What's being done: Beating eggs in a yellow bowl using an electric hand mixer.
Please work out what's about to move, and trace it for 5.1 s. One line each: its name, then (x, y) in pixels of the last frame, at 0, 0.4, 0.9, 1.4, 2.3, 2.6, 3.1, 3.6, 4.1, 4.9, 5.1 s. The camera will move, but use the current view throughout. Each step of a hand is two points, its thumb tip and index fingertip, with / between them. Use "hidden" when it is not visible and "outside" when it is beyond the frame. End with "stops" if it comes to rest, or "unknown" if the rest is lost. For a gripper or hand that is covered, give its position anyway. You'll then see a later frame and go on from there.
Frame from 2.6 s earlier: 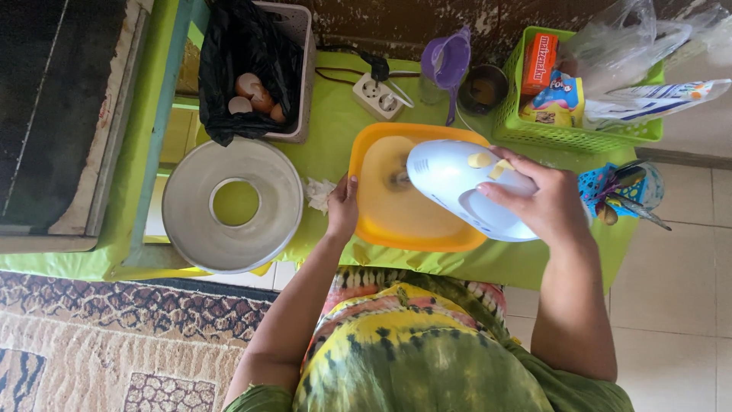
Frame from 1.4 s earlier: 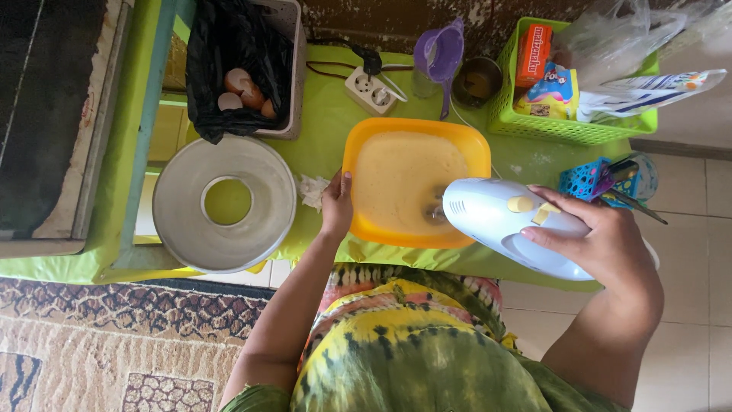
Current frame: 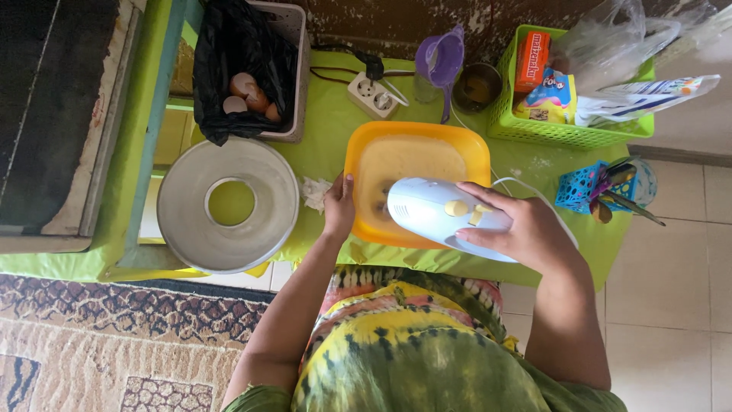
white electric hand mixer: (455, 216) (468, 219) (530, 227) (493, 218) (523, 221) (518, 213) (460, 188) (476, 187) (532, 217) (459, 204) (460, 195)
right hand: (462, 240)/(461, 188) (477, 243)/(476, 189) (535, 243)/(540, 195) (503, 233)/(507, 184) (531, 234)/(539, 189) (525, 222)/(538, 180) (463, 201)/(471, 156) (480, 192)/(491, 155) (540, 223)/(550, 181) (458, 219)/(467, 172) (459, 208)/(470, 162)

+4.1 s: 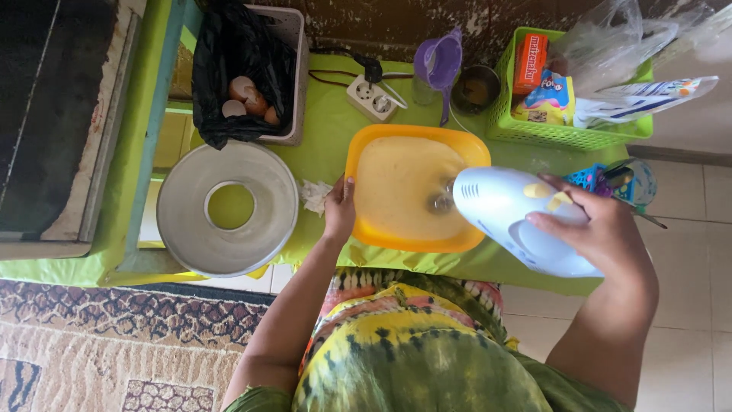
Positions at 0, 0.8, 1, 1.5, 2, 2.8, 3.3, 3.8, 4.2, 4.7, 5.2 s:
white electric hand mixer: (528, 217) (455, 205) (456, 196) (456, 210) (488, 227) (521, 210) (481, 186) (453, 203) (484, 221) (529, 224) (516, 225)
left hand: (350, 181)/(353, 174) (350, 178)/(353, 172) (351, 180)/(353, 172) (350, 180)/(352, 172) (351, 181)/(354, 175) (351, 181)/(355, 175) (351, 181)/(353, 173) (351, 180)/(354, 172) (351, 181)/(355, 173) (353, 199)/(355, 194) (344, 173)/(346, 168)
right hand: (536, 224)/(546, 181) (454, 220)/(463, 173) (455, 209)/(466, 164) (460, 229)/(464, 180) (502, 250)/(501, 198) (523, 210)/(543, 174) (473, 189)/(501, 160) (449, 219)/(465, 168) (486, 241)/(500, 187) (524, 234)/(559, 218) (516, 240)/(552, 228)

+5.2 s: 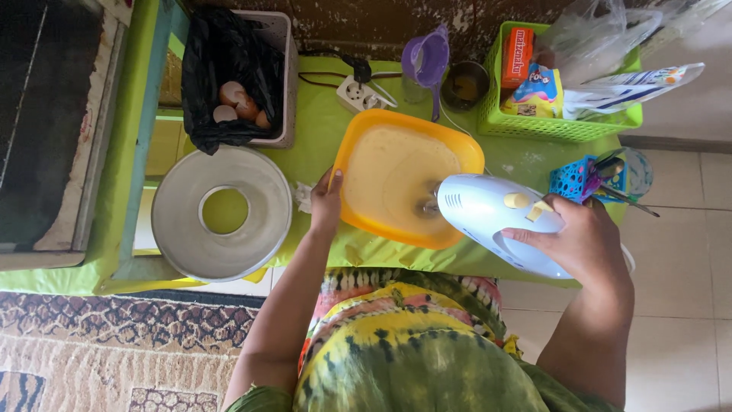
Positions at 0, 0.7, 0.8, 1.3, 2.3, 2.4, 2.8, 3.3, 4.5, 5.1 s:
white electric hand mixer: (509, 221) (471, 188) (455, 184) (463, 207) (477, 211) (494, 209) (493, 195) (439, 179) stops
right hand: (509, 236)/(545, 223) (469, 201)/(499, 180) (453, 195)/(482, 177) (465, 226)/(494, 200) (480, 229)/(506, 201) (493, 224)/(526, 205) (491, 200)/(532, 194) (437, 192)/(466, 174) stops

